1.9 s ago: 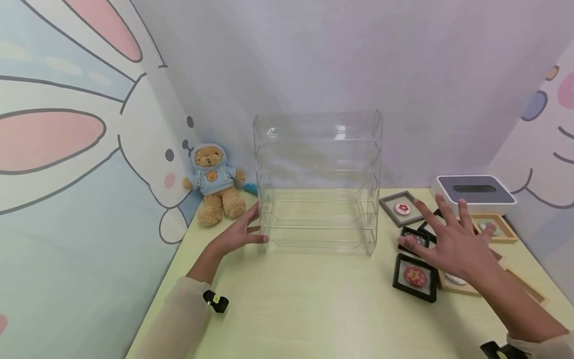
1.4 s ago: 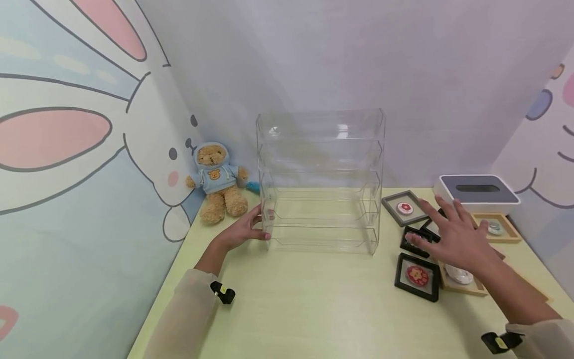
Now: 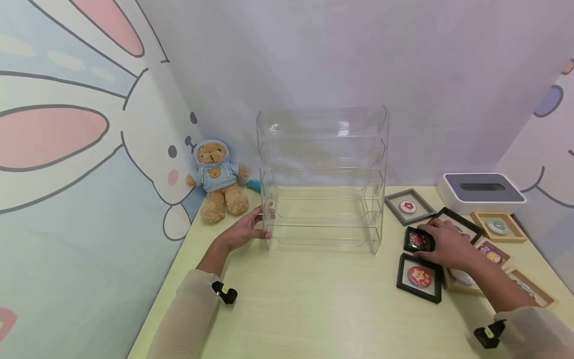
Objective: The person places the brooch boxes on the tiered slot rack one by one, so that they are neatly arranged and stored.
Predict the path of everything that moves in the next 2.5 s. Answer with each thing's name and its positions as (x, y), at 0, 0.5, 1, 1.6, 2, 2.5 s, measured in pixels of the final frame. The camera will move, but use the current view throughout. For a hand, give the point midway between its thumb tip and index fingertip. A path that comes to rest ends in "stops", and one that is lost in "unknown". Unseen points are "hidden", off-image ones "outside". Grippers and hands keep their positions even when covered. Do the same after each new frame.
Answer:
small black brooch box with red-green brooch: (419, 240) (418, 228) (429, 194) (411, 149) (377, 128) (336, 108)
right hand: (422, 244) (421, 231) (434, 193) (417, 149) (380, 127) (338, 103)

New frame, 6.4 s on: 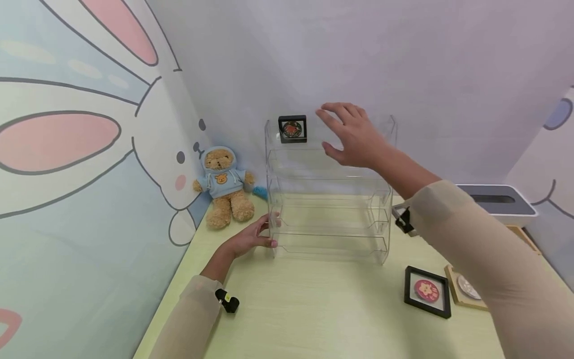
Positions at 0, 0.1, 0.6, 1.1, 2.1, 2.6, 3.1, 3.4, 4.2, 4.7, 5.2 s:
small beige brooch box with purple brooch: hidden hidden (505, 272) (505, 272) (505, 272) (503, 269) (503, 269) (511, 264) (498, 208) (468, 178) (423, 148)

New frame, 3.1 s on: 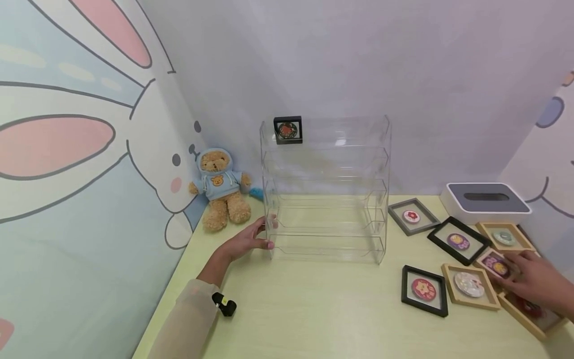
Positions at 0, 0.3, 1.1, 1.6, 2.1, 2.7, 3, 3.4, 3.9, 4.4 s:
small beige brooch box with purple brooch: (497, 265) (505, 261) (490, 206) (460, 176) (416, 147) (357, 126) (340, 122) (330, 124) (324, 126) (324, 127)
right hand: (508, 271) (514, 268) (508, 210) (473, 178) (425, 148) (364, 123) (348, 116) (336, 119) (332, 122) (330, 123)

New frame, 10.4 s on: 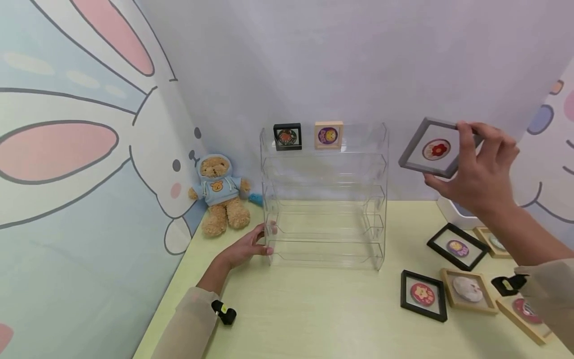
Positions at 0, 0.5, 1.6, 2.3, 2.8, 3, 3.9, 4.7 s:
gray brooch box with red flower brooch: (437, 150) (371, 151) (300, 150) (289, 157) (290, 157) (291, 157) (287, 164) (287, 164)
right hand: (447, 150) (381, 153) (304, 149) (292, 157) (294, 157) (294, 156) (311, 155) (398, 173)

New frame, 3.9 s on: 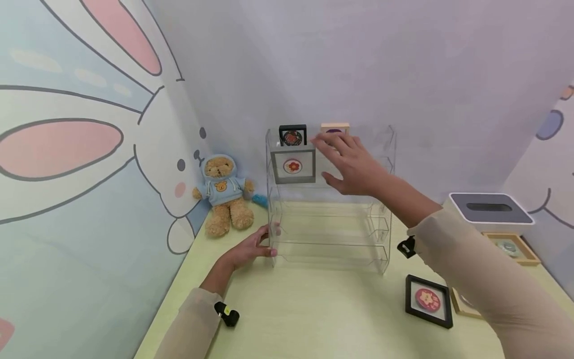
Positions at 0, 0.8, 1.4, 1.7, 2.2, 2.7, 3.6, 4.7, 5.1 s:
large black brooch box with purple brooch: (468, 251) (468, 251) (468, 251) (468, 251) (464, 249) (462, 250) (459, 247) (442, 190) (423, 175)
right hand: (318, 158) (407, 178) (456, 228) (468, 242) (477, 255) (475, 257) (475, 253) (461, 197) (442, 178)

